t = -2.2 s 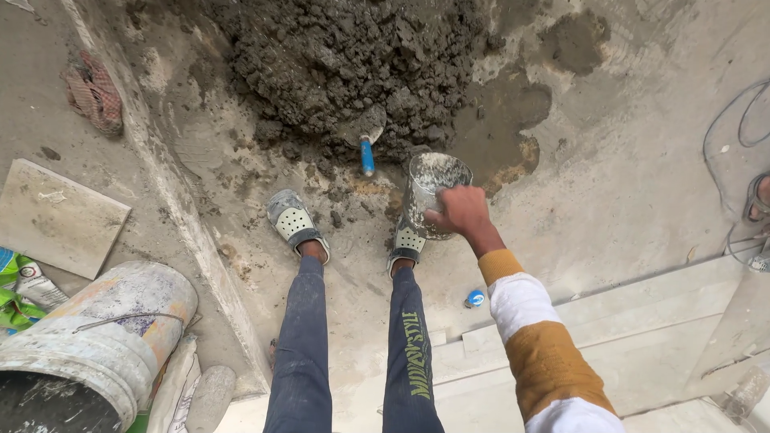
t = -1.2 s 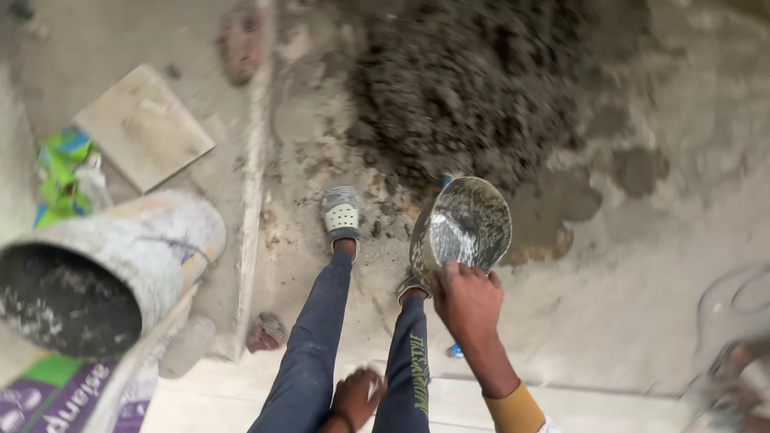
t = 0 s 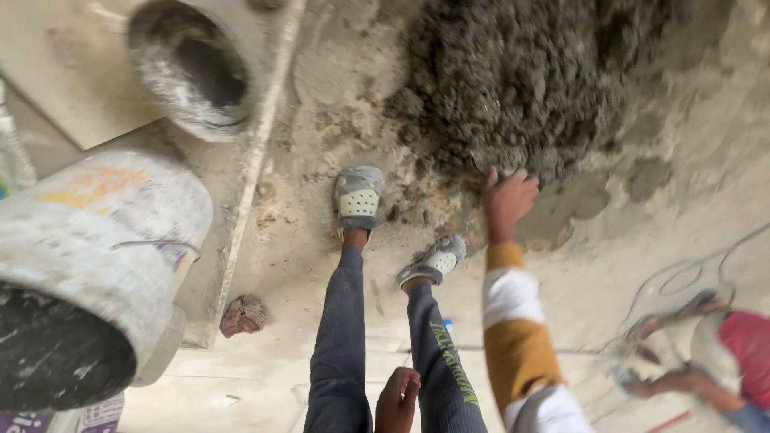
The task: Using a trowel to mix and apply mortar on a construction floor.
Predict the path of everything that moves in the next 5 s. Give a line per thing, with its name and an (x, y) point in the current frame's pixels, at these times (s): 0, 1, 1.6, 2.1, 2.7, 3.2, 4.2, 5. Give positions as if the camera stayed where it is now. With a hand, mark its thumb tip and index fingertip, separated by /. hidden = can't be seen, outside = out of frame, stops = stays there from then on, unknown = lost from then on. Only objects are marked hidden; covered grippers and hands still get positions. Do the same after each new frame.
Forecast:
blue-handled trowel: (508, 164) (502, 222) (370, 195) (409, 150) (572, 174) (512, 97) (499, 183) (504, 168)
left hand: (414, 376)/(414, 377) (488, 346)/(479, 344) (443, 250)/(435, 245) (454, 228)/(446, 227) (476, 238)/(470, 234) (487, 230)/(482, 228) (467, 245)/(461, 245) (486, 243)/(477, 244)
right hand: (494, 168)/(510, 170) (495, 244)/(494, 243) (375, 222)/(379, 229) (397, 170)/(396, 182) (555, 179)/(558, 185) (480, 123)/(476, 128) (483, 195)/(482, 197) (489, 174)/(483, 178)

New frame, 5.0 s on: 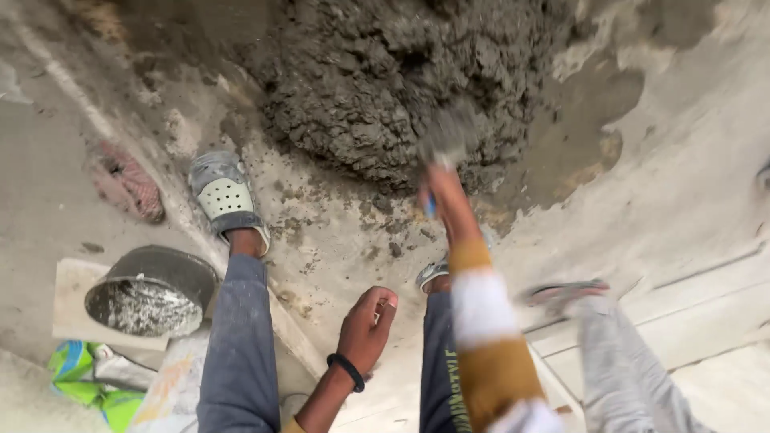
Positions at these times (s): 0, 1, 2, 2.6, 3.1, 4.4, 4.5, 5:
blue-handled trowel: (443, 150) (429, 175) (433, 203) (422, 245) (433, 193) (382, 160) (377, 193) (396, 156)
left hand: (391, 300)/(390, 300) (393, 296)/(390, 300) (384, 298)/(385, 301) (376, 299)/(375, 303) (387, 302)/(385, 308) (366, 289)/(371, 297) (361, 293)/(367, 301) (334, 279)/(347, 285)
right hand: (427, 171)/(427, 177) (417, 209)/(427, 201) (415, 219)/(415, 230) (405, 262)/(406, 268) (408, 217)/(410, 220) (360, 187)/(367, 188) (366, 217)/(374, 214) (369, 176)/(373, 180)

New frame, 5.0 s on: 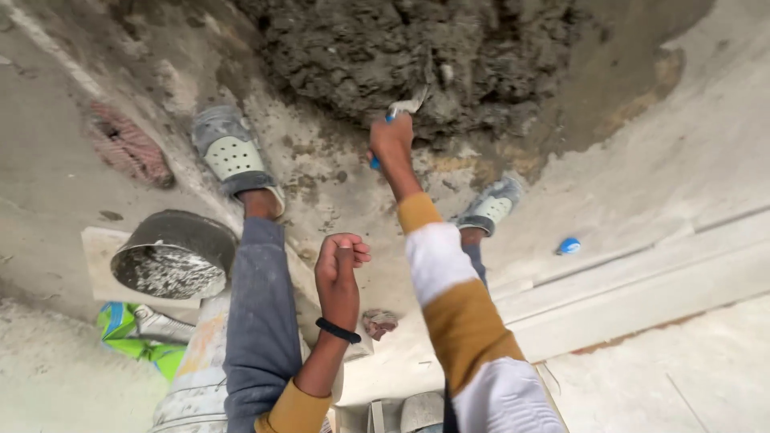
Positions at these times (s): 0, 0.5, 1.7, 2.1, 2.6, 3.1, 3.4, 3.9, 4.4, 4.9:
blue-handled trowel: (411, 100) (416, 107) (456, 177) (490, 149) (475, 125) (483, 109) outside (449, 91) (464, 71) (405, 90)
left hand: (344, 243)/(359, 248) (358, 246)/(371, 253) (362, 250)/(372, 257) (367, 251)/(379, 259) (371, 250)/(382, 259) (383, 256)/(390, 261) (393, 251)/(404, 257) (377, 255)/(389, 260) (368, 279)/(382, 283) (371, 268)/(385, 279)
right hand: (381, 125)/(386, 130) (383, 128)/(387, 132) (432, 214)/(433, 215) (467, 169)/(465, 180) (451, 148)/(454, 152) (460, 123)/(471, 118) (437, 50)/(445, 56) (434, 131)/(437, 132) (435, 123)/(437, 119) (408, 136)/(416, 132)

